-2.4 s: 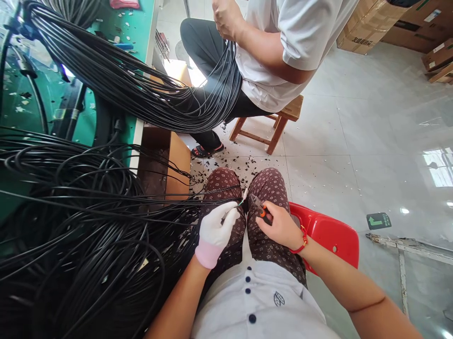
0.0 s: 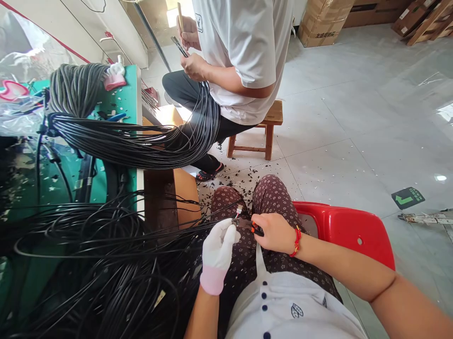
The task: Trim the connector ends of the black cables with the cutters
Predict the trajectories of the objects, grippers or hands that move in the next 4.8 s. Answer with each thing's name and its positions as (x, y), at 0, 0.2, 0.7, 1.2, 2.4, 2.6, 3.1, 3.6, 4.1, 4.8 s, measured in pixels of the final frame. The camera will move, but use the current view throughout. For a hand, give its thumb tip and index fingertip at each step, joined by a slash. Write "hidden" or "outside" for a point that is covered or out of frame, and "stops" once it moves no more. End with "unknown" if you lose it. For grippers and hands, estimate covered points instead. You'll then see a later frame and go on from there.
left hand: (233, 227)/(233, 222) (229, 226)/(232, 223) (231, 227)/(235, 222) (232, 226)/(238, 224) (237, 228)/(241, 230) (234, 227)/(240, 230) (235, 229)/(239, 228) (233, 226)/(233, 221) (230, 225)/(232, 221) (230, 226)/(235, 223)

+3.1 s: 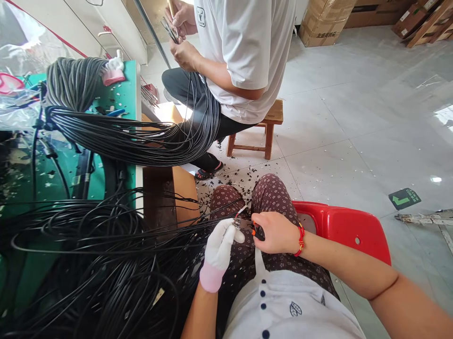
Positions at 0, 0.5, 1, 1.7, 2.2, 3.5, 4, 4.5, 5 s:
left hand: (234, 227)/(239, 226) (232, 225)/(233, 219) (229, 224)/(232, 219) (230, 224)/(235, 222) (230, 224)/(233, 220) (234, 224)/(237, 223) stops

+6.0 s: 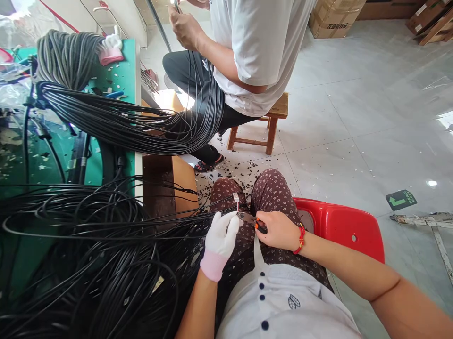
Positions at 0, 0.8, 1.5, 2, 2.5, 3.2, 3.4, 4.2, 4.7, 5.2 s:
orange and black handled cutters: (255, 222) (255, 219) (258, 222) (256, 221) (259, 216) (253, 220) (254, 220) (342, 235) (365, 244) hidden
black cable with white connector: (212, 218) (213, 218) (214, 217) (213, 218) (213, 217) (212, 219) (212, 219) (217, 224) (241, 236) (237, 232)
left hand: (236, 220)/(242, 218) (237, 219)/(240, 214) (236, 221)/(239, 213) (236, 221)/(239, 212) (234, 219)/(237, 212) (235, 219)/(240, 215) (235, 218)/(239, 213) (236, 212)/(241, 214) (261, 222)/(258, 242) (245, 236)/(243, 241)
right hand: (258, 229)/(262, 228) (258, 229)/(261, 224) (261, 229)/(265, 230) (259, 230)/(262, 226) (259, 224)/(264, 225) (257, 228)/(259, 227) (257, 226)/(262, 228) (337, 224)/(342, 229) (309, 204)/(307, 188) (273, 219)/(267, 221)

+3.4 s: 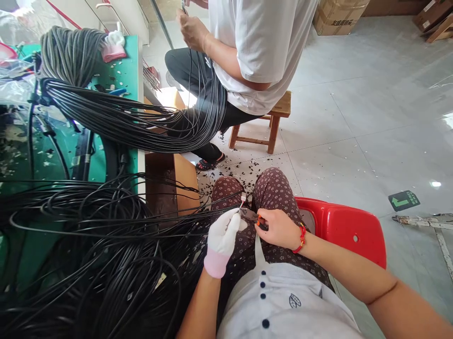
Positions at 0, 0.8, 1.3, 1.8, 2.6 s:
orange and black handled cutters: (256, 218) (344, 235) (368, 244) hidden hidden
black cable with white connector: (214, 217) (219, 222) (243, 234) (239, 230) (143, 265)
left hand: (237, 216)/(241, 212) (238, 210)/(243, 212) (263, 220)/(260, 240) (247, 234)/(245, 239) (111, 258)/(126, 262)
right hand: (259, 225)/(263, 226) (339, 224)/(344, 229) (311, 203)/(310, 187) (275, 218)/(268, 220) (271, 293)/(281, 293)

